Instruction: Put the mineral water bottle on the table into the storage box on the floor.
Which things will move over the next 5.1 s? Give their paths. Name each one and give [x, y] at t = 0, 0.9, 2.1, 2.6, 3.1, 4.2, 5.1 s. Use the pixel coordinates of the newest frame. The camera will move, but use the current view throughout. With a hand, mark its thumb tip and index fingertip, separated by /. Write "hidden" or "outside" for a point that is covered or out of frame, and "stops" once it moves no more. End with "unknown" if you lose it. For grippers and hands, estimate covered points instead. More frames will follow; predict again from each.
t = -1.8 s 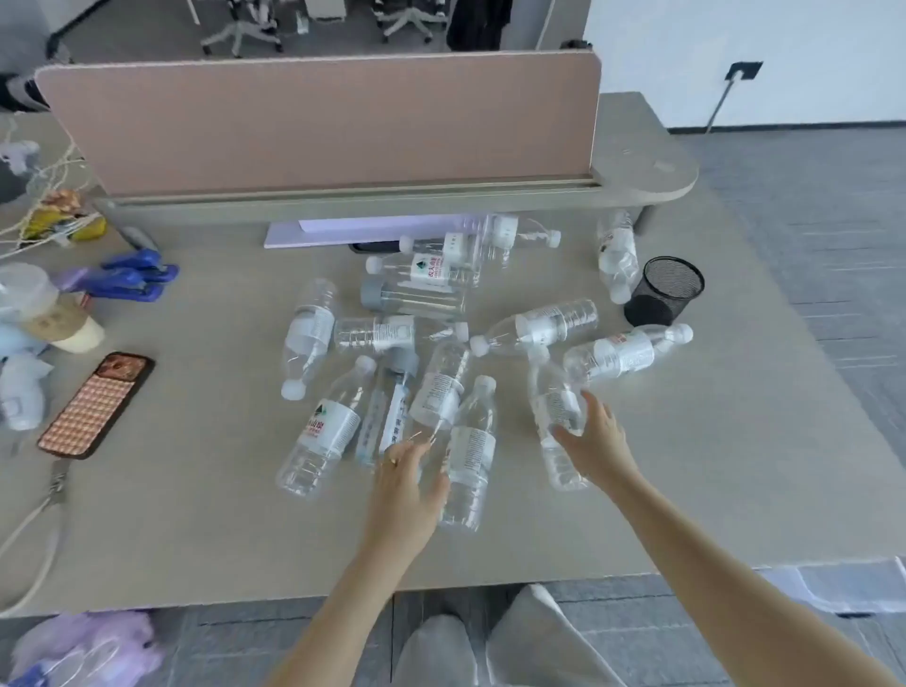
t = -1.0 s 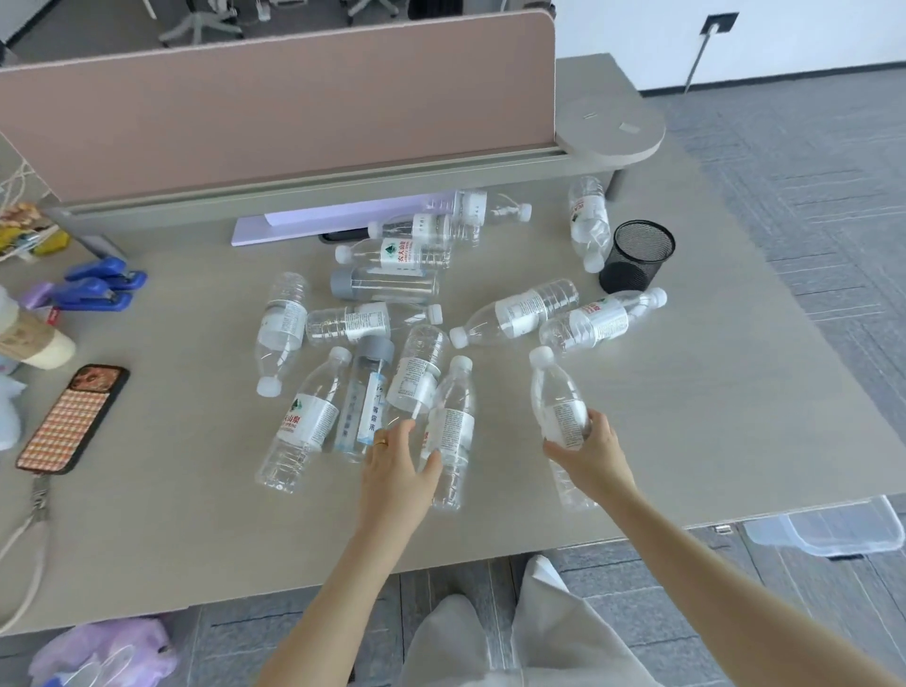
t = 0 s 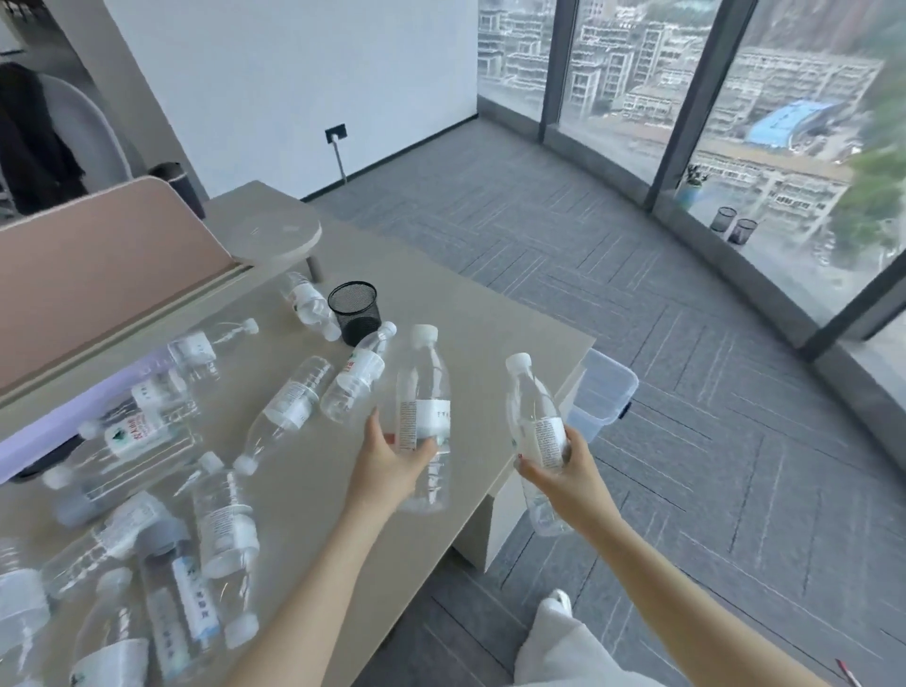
clear water bottle with green logo: [539, 445] [804, 305] [638, 302] [623, 326] [595, 361] [633, 244] hidden
clear water bottle with white label: [423, 419] [659, 295] [587, 330] [579, 339] [579, 339] [579, 339] hidden
left hand: [431, 435]/[377, 399] [679, 308]/[661, 300] [593, 324]/[580, 334] [580, 347]/[558, 355] [574, 376]/[558, 383] [576, 230]/[568, 229] [468, 400]/[433, 397]
right hand: [516, 458]/[542, 428] [777, 313]/[803, 294] [635, 302]/[644, 300] [623, 325]/[629, 321] [596, 358]/[603, 356] [581, 190]/[567, 189] [476, 305]/[464, 306]

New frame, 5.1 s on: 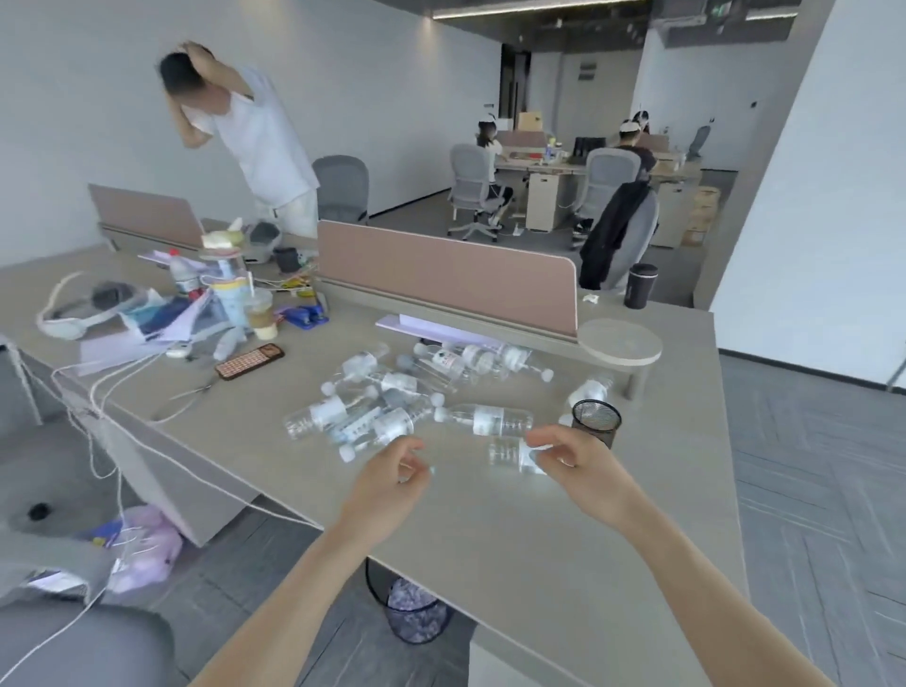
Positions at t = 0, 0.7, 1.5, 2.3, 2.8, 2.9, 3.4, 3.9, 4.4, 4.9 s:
clear water bottle with white label: [389, 426] [389, 426] [394, 439] [424, 419] [453, 444] [460, 446] [554, 493] outside outside outside
cylindrical bottle with gray cap: [361, 422] [361, 422] [361, 422] [380, 433] [387, 440] [392, 437] [474, 433] [683, 617] outside outside
left hand: [430, 461]/[430, 440] [344, 423]/[350, 415] [320, 392]/[329, 388] [381, 415]/[373, 400] [384, 422]/[371, 408] [387, 415]/[375, 407] [454, 419]/[452, 401] [680, 631]/[681, 618] outside outside
right hand: [535, 452]/[522, 438] [420, 408]/[413, 403] [415, 458]/[396, 431] [398, 417]/[425, 386] [415, 431]/[453, 411] [419, 434]/[458, 414] [494, 459]/[532, 460] outside outside outside

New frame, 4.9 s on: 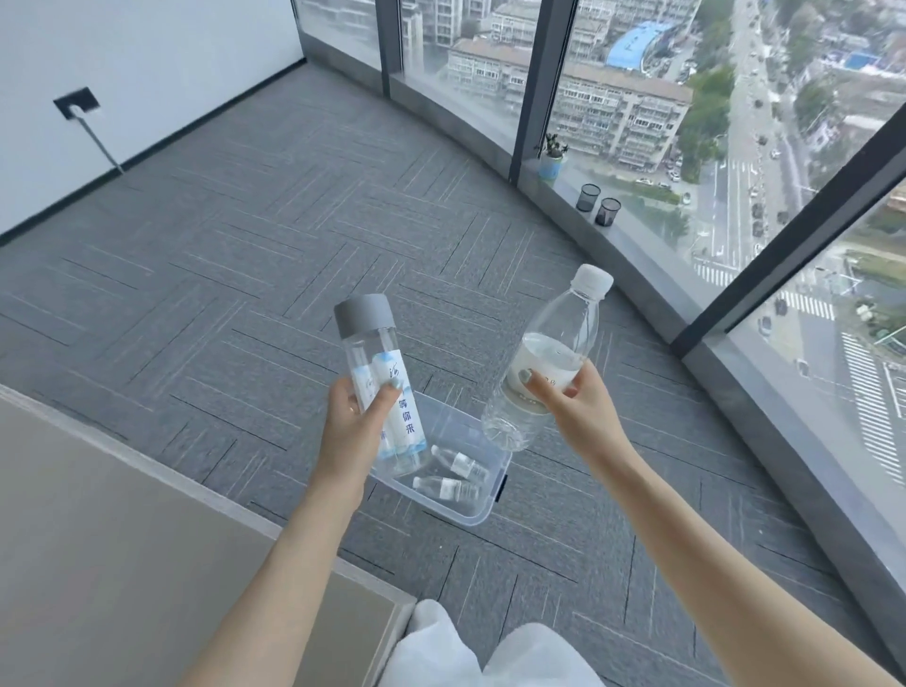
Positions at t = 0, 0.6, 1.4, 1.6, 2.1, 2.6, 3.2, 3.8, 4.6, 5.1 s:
clear water bottle with white label: [546, 363] [464, 385] [476, 427] [472, 442] [460, 450] [460, 450] [460, 450] hidden hidden hidden
cylindrical bottle with gray cap: [382, 385] [392, 434] [404, 447] [404, 447] [404, 447] [404, 447] [404, 447] hidden hidden hidden
left hand: [394, 379]/[380, 374] [393, 398]/[384, 405] [411, 441]/[399, 448] [402, 458]/[394, 463] [401, 449]/[396, 450] [363, 380]/[363, 372] [91, 591]/[84, 572] unknown
right hand: [522, 368]/[543, 347] [442, 375]/[456, 362] [457, 413]/[468, 399] [453, 422]/[464, 414] [451, 420]/[455, 410] [396, 358]/[391, 345] [221, 374]/[186, 355] unknown

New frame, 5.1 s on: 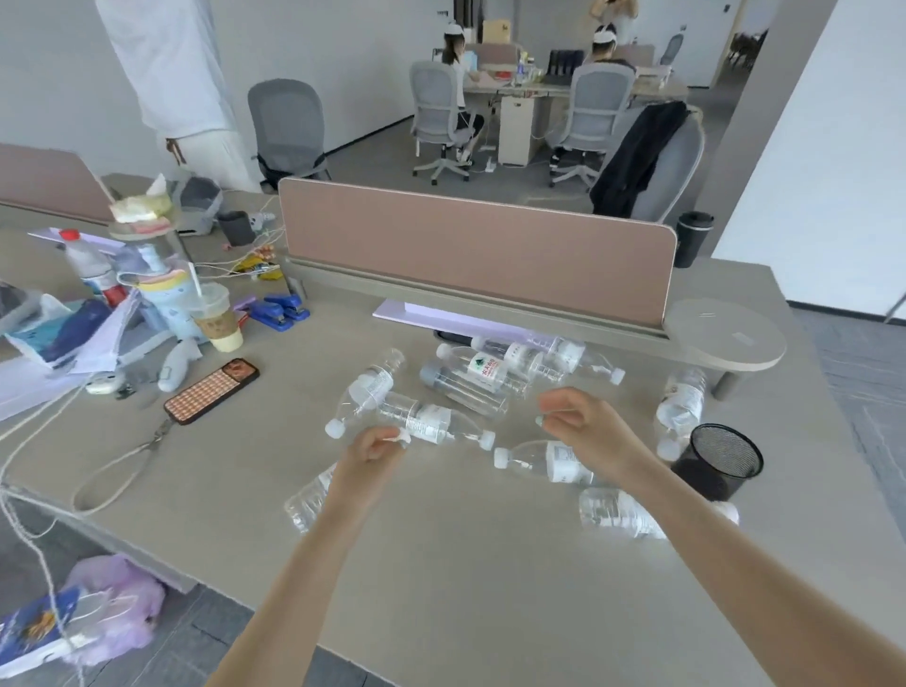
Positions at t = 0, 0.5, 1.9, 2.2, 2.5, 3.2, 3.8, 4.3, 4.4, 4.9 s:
water bottle with red and white label: [323, 490] [363, 476] [343, 406] [361, 393] [405, 383] [744, 593] outside outside outside outside
clear ribbed bottle with white label: [432, 422] [432, 422] [442, 434] [451, 422] [511, 406] outside hidden hidden outside outside
left hand: [406, 443]/[404, 434] [365, 460]/[343, 441] [346, 400]/[333, 379] [366, 389]/[355, 367] [409, 387]/[403, 360] [762, 641]/[769, 572] outside outside outside outside
right hand: [539, 419]/[533, 402] [445, 408]/[440, 395] [411, 439]/[427, 397] [420, 403]/[450, 385] [489, 366]/[506, 369] outside unknown

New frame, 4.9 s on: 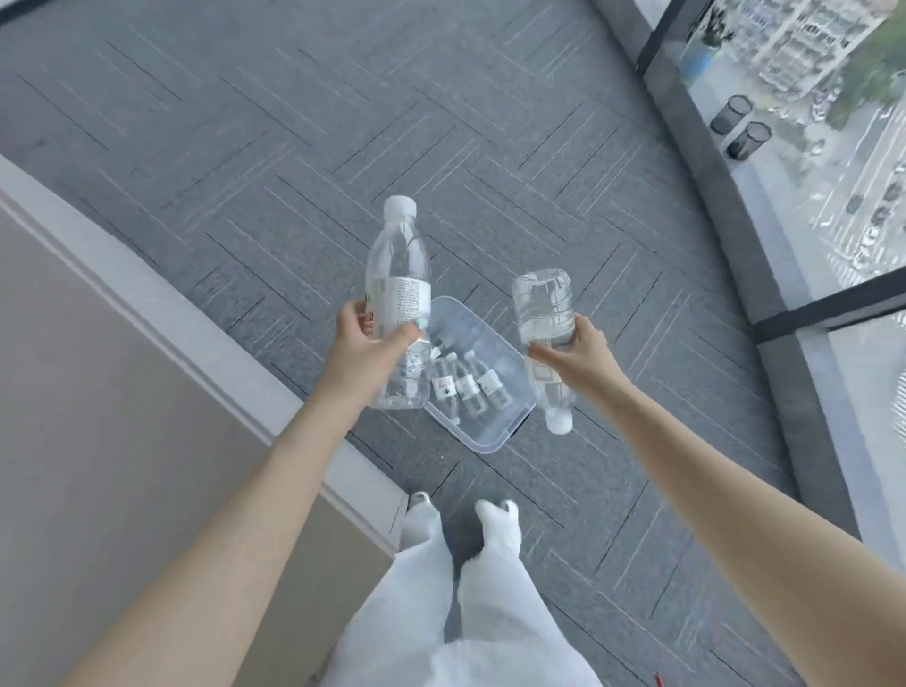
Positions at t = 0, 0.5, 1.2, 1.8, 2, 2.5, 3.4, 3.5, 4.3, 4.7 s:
water bottle with red and white label: [399, 302] [424, 344] [432, 347] [469, 348] [469, 348] [469, 348] hidden hidden hidden hidden
clear ribbed bottle with white label: [548, 347] [505, 384] [458, 410] [458, 410] [458, 410] [458, 410] hidden hidden hidden hidden
left hand: [414, 322]/[378, 301] [433, 338]/[419, 352] [437, 348]/[417, 350] [425, 342]/[409, 334] [428, 332]/[419, 325] [376, 273]/[365, 259] unknown
right hand: [519, 345]/[543, 320] [487, 360]/[506, 353] [497, 368]/[502, 360] [494, 364]/[493, 357] [481, 337]/[479, 329] [428, 240]/[412, 225] unknown

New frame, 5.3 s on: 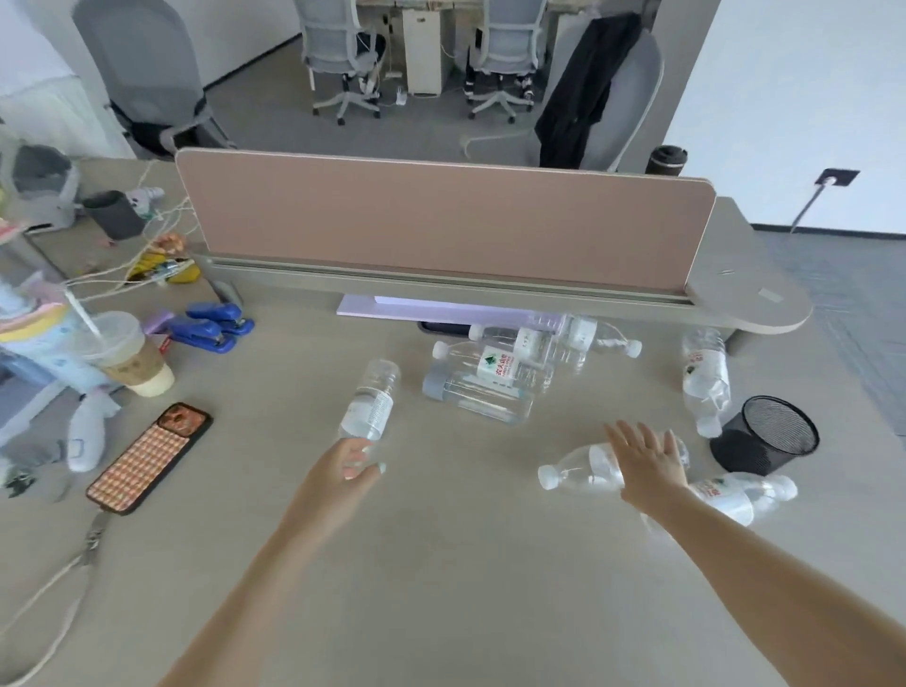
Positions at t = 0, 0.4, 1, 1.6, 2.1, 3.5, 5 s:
clear water bottle with white label: [367, 414] [366, 418] [368, 433] [480, 389] [819, 605] outside outside
clear water bottle with white label: [609, 466] [611, 466] [566, 434] [674, 471] outside hidden outside
left hand: [378, 462]/[372, 442] [375, 395]/[352, 375] [389, 417]/[348, 406] [509, 419]/[469, 377] outside/[862, 613] outside outside
right hand: [630, 478]/[609, 415] [629, 499]/[614, 444] [586, 476]/[572, 411] [651, 502]/[700, 459] outside unknown

